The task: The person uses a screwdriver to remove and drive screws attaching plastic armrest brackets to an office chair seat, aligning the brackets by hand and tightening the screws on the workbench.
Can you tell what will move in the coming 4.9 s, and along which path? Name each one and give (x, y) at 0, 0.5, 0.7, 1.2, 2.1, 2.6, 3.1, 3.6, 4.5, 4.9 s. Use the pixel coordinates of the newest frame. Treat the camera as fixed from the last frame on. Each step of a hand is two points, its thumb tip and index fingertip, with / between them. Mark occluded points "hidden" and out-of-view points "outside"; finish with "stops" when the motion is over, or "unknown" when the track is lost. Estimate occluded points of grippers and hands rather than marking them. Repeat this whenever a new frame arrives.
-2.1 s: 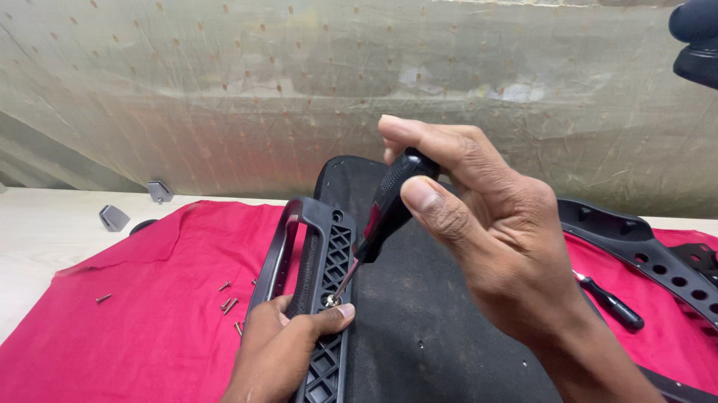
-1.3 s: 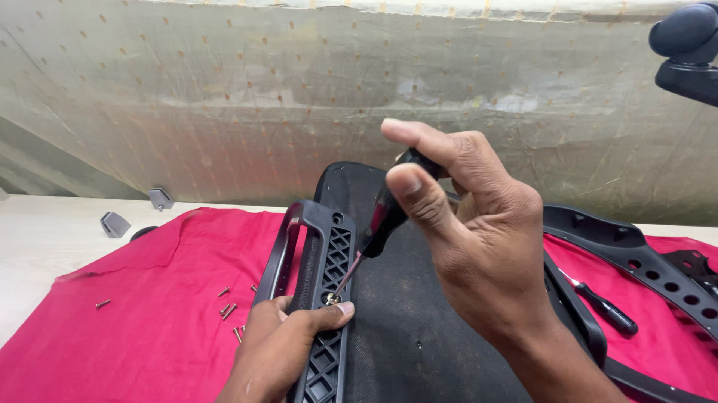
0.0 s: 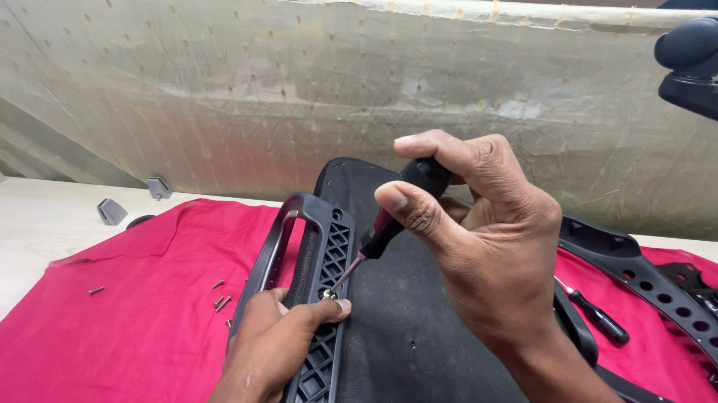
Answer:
left hand: (341, 309)/(300, 319) (342, 312)/(299, 319) (344, 309)/(304, 321) (340, 307)/(317, 320) (339, 310)/(311, 319) (341, 308)/(316, 319) (343, 308)/(319, 323) (342, 308)/(316, 319) stops
right hand: (384, 192)/(399, 139) (388, 189)/(401, 126) (410, 188)/(419, 114) (404, 183)/(416, 113) (410, 180)/(414, 113) (378, 201)/(393, 120) (366, 212)/(384, 141) (386, 188)/(403, 142) (403, 191)/(400, 124) (412, 190)/(415, 114)

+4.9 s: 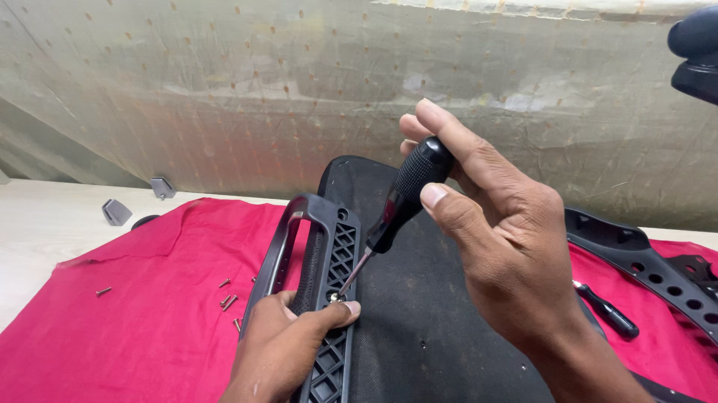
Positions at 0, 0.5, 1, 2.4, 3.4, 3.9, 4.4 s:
large black-handled screwdriver: (395, 213) (406, 206) (399, 206) (387, 218) (387, 226) (381, 231) (397, 228)
left hand: (351, 307)/(325, 314) (348, 309)/(298, 299) (347, 309)/(326, 305) (348, 309)/(328, 309) (349, 312)/(325, 315) stops
right hand: (425, 190)/(429, 113) (429, 177)/(435, 111) (423, 178)/(425, 118) (379, 177)/(390, 113) (385, 203)/(396, 139) (369, 223)/(383, 154) (383, 197)/(404, 148)

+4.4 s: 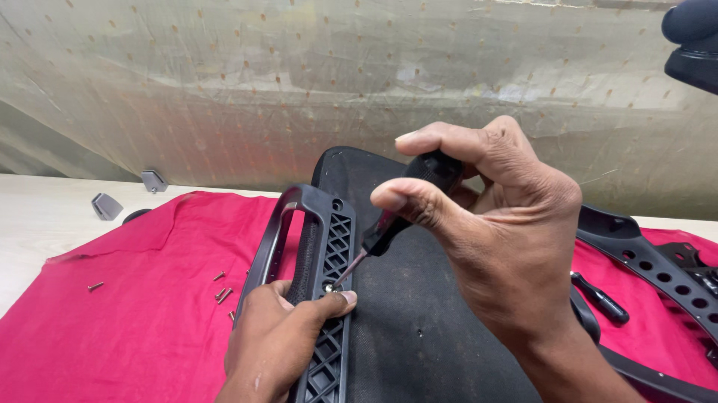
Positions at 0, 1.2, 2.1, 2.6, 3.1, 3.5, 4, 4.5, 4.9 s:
large black-handled screwdriver: (393, 222) (385, 215) (375, 217) (384, 212) (369, 214) (381, 214) (385, 214) stops
left hand: (346, 305)/(322, 310) (346, 309)/(324, 314) (345, 304)/(323, 306) (343, 312)/(311, 313) (346, 304)/(325, 312) (350, 306)/(318, 307) (350, 313)/(301, 306) (348, 311)/(321, 311) (348, 311)/(320, 312)
right hand: (378, 190)/(399, 138) (391, 178)/(399, 123) (373, 192)/(388, 117) (400, 188)/(406, 126) (391, 185)/(388, 116) (401, 172)/(394, 122) (387, 176)/(390, 125) (386, 182)/(401, 129) (397, 180)/(388, 119)

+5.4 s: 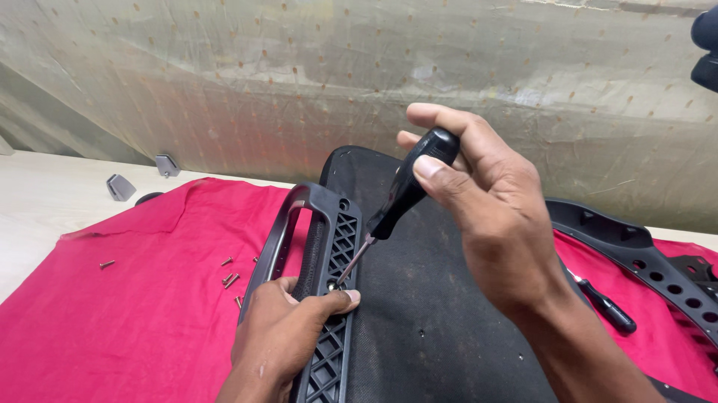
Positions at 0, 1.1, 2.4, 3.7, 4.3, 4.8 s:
large black-handled screwdriver: (397, 204) (390, 215) (404, 196) (393, 209) (383, 212) (414, 199)
silver screw: (334, 288) (331, 287) (341, 275) (335, 288) (333, 277) (317, 292)
left hand: (352, 301)/(326, 309) (346, 303)/(322, 314) (358, 295)/(333, 314) (354, 307)/(327, 305) (346, 297)/(325, 305) (344, 295)/(316, 294)
right hand: (422, 163)/(410, 116) (395, 190)/(395, 128) (406, 181)/(409, 118) (398, 167)/(400, 137) (391, 185)/(388, 143) (429, 162)/(434, 118)

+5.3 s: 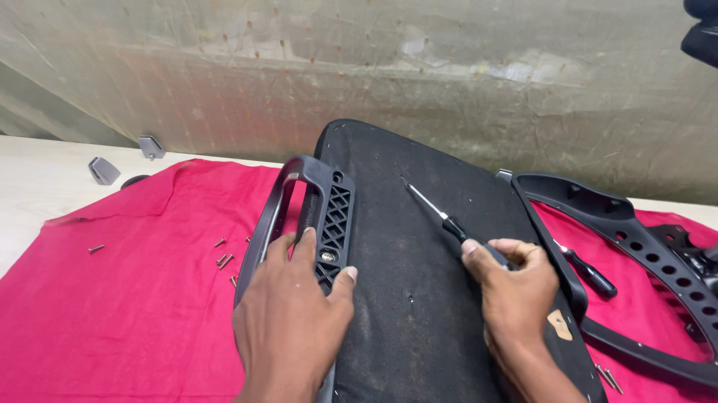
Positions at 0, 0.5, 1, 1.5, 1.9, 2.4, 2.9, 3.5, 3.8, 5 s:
large black-handled screwdriver: (458, 231) (495, 286) (651, 358) outside outside outside outside outside outside outside
black armrest with lattice bracket: (321, 253) (305, 264) stops
black armrest with lattice bracket: (639, 251) (639, 251) (639, 251) (639, 251) (639, 251) (639, 251) (639, 251) (639, 251) (639, 251) outside
silver screw: (602, 375) (602, 375) (602, 375) (602, 375) hidden hidden hidden hidden (630, 370) hidden
left hand: (347, 275)/(301, 229) (338, 300)/(291, 235) (398, 309)/(355, 244) (535, 342)/(490, 285) outside/(628, 391) outside/(609, 391) (619, 402)/(613, 386) (637, 371)/(646, 359) (631, 376)/(632, 366) (586, 335)/(591, 352)
right hand: (471, 240)/(497, 239) (473, 305)/(488, 294) (534, 349)/(542, 354) (656, 386)/(666, 381) outside/(711, 398) outside outside outside outside (712, 379)/outside

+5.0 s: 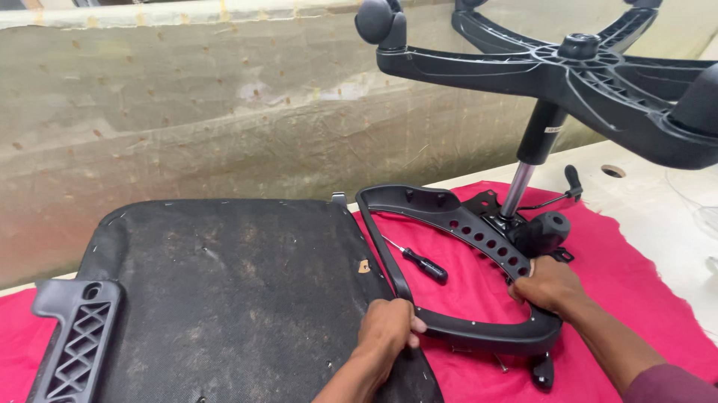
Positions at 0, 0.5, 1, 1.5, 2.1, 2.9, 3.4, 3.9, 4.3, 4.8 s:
black armrest with lattice bracket: (478, 237) (470, 234) (438, 256) (414, 258) (407, 253) (473, 254) (456, 267) (468, 267) stops
left hand: (405, 315)/(419, 326) (380, 202)/(388, 246) (377, 201)/(370, 208) (380, 188)/(369, 184) (383, 176)/(409, 166) (388, 290)/(380, 273) (409, 322)/(371, 274) (399, 308)/(393, 302) (405, 311)/(414, 303) (431, 360)/(412, 324)
right hand: (519, 294)/(527, 288) (495, 315)/(502, 312) (433, 304)/(426, 313) (491, 194)/(488, 184) (607, 202)/(523, 212) (514, 286)/(518, 281) (496, 320)/(493, 298) (508, 311)/(511, 300) stops

